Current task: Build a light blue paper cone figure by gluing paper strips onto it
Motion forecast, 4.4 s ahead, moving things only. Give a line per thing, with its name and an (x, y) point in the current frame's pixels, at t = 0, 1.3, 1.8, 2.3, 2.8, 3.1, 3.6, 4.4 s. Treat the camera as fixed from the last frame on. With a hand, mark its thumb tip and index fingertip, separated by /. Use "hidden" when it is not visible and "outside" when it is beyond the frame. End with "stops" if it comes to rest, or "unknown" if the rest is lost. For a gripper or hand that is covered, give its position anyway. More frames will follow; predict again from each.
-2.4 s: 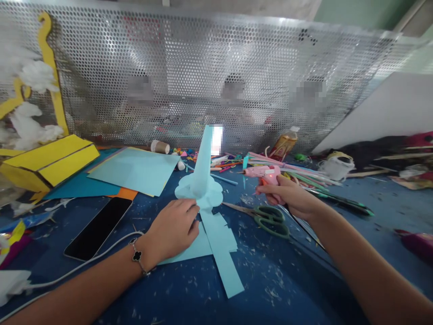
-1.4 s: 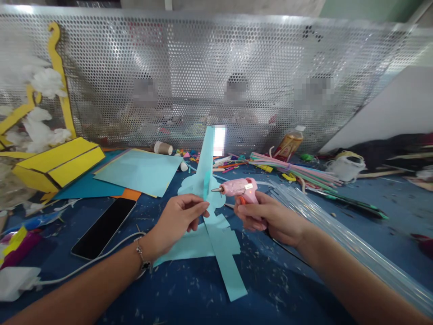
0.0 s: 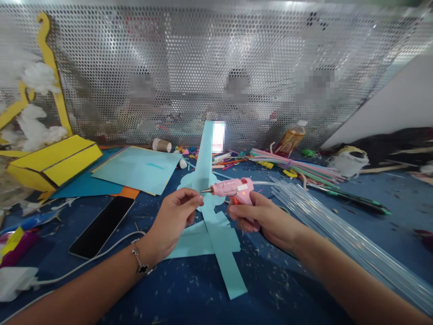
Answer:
pink hot glue gun: (235, 189) (241, 186) (244, 183) (245, 184) (249, 183) (245, 183) (232, 194) (221, 200)
light blue paper sheets: (137, 169) (137, 169) (137, 169) (134, 166) (131, 166) stops
left hand: (206, 197)/(201, 201) (158, 169)/(161, 168) (168, 174)/(165, 174) (175, 172)/(173, 164) unknown
right hand: (225, 208)/(237, 214) (232, 204)/(240, 209) (234, 201)/(242, 207) (235, 201)/(242, 207) (237, 199)/(246, 207) (233, 200)/(240, 205) (226, 205)/(227, 209) (220, 205)/(221, 208)

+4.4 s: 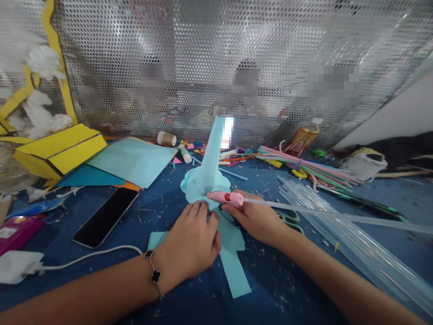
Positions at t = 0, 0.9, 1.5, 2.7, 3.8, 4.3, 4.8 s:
pink hot glue gun: (227, 198) (235, 196) (236, 196) (237, 196) (236, 199) (259, 180) (259, 186)
left hand: (216, 231)/(215, 214) (216, 231)/(214, 218) (216, 231)/(214, 220) (217, 230)/(212, 226) (216, 231)/(211, 227) (218, 233)/(214, 227) (221, 235)/(222, 228)
right hand: (225, 203)/(226, 206) (232, 202)/(226, 198) (233, 201)/(223, 197) (234, 202)/(232, 204) (233, 205)/(232, 207) (254, 183)/(260, 192) (259, 186)/(267, 193)

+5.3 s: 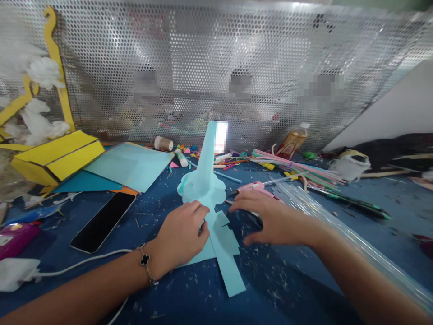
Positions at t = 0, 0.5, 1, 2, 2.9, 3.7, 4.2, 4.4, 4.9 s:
light blue paper strip: (224, 254) (218, 246) (214, 216) (208, 220) stops
left hand: (204, 221)/(210, 215) (200, 224)/(212, 217) (212, 210)/(200, 223) (193, 202)/(186, 213) (194, 210)/(198, 209) (192, 212)/(196, 210) (192, 213)/(198, 215) (193, 213)/(201, 213) (192, 213)/(200, 211)
right hand: (243, 238)/(230, 211) (236, 263)/(228, 250) (226, 214)/(214, 200) (218, 213)/(200, 209) (216, 213)/(199, 208) (218, 217)/(200, 209) (220, 218)/(201, 211) (221, 219)/(202, 209) (222, 219)/(202, 207)

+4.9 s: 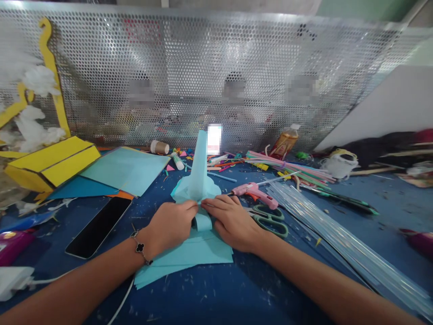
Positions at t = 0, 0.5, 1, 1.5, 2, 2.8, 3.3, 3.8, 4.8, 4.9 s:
pink hot glue gun: (251, 190) (251, 190) (251, 190) (251, 190) (251, 190) (258, 173) (234, 189) (233, 195) (231, 199) (231, 198)
light blue paper cone with scalloped base: (199, 175) (200, 174) (198, 162) stops
light blue paper strip: (203, 220) (202, 218) (188, 209) (172, 189) stops
light blue paper strip: hidden (184, 247) (186, 249) (199, 210) (194, 220) (175, 246) (176, 247) stops
left hand: (188, 215)/(197, 213) (189, 192)/(189, 179) (203, 171)/(198, 155) (179, 162)/(173, 152) (198, 186)/(200, 188) (198, 206)/(205, 208) (205, 207)/(204, 212) (204, 203)/(205, 211) (201, 200)/(202, 208) (200, 199)/(200, 207)
right hand: (218, 219)/(198, 208) (221, 224)/(222, 226) (217, 264)/(213, 242) (222, 226)/(229, 226) (217, 216)/(224, 221) (250, 189)/(256, 186) (225, 200)/(235, 211) (221, 202)/(211, 192) (221, 206)/(212, 199) (223, 204)/(213, 198)

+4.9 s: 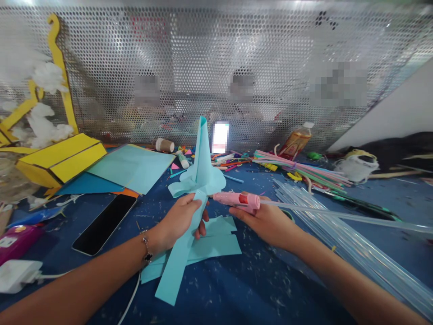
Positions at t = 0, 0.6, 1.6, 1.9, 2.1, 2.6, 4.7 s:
pink hot glue gun: (239, 200) (236, 202) (238, 202) (235, 205) (235, 205) (252, 191) (270, 192)
light blue paper strip: (183, 246) (183, 247) (187, 242) (187, 244) (186, 245) (187, 240) (233, 223)
left hand: (205, 200)/(206, 209) (207, 208)/(209, 216) (201, 205)/(204, 209) (204, 206)/(207, 209) (206, 205)/(208, 209) (202, 200)/(203, 209) outside
right hand: (230, 207)/(219, 199) (226, 209)/(222, 209) (229, 207)/(234, 213) (226, 209)/(234, 215) (226, 209)/(236, 216) (241, 199)/(235, 195) (229, 207)/(240, 216)

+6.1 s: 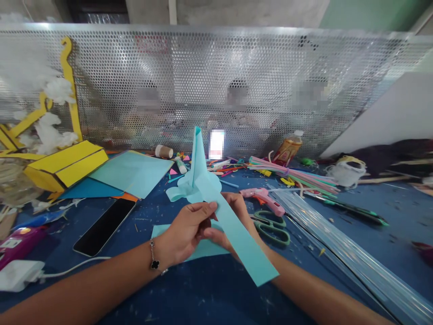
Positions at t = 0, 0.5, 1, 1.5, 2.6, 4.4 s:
light blue paper cone with scalloped base: (198, 169) (198, 169) (200, 170) (203, 173) (201, 175) (202, 178)
light blue paper strip: (174, 194) (174, 194) (176, 203) (178, 212) hidden hidden
light blue paper strip: (235, 231) (257, 208) (273, 194) (235, 249) (213, 248) (204, 254)
left hand: (218, 202)/(214, 216) (231, 238)/(224, 247) (201, 176)/(192, 157) (208, 183)/(201, 172) (189, 210)/(182, 213) (186, 221)/(194, 220)
right hand: (207, 234)/(220, 206) (237, 192)/(232, 200) (247, 183)/(247, 184) (224, 217)/(219, 223) (219, 221)/(209, 227) (207, 230)/(199, 211)

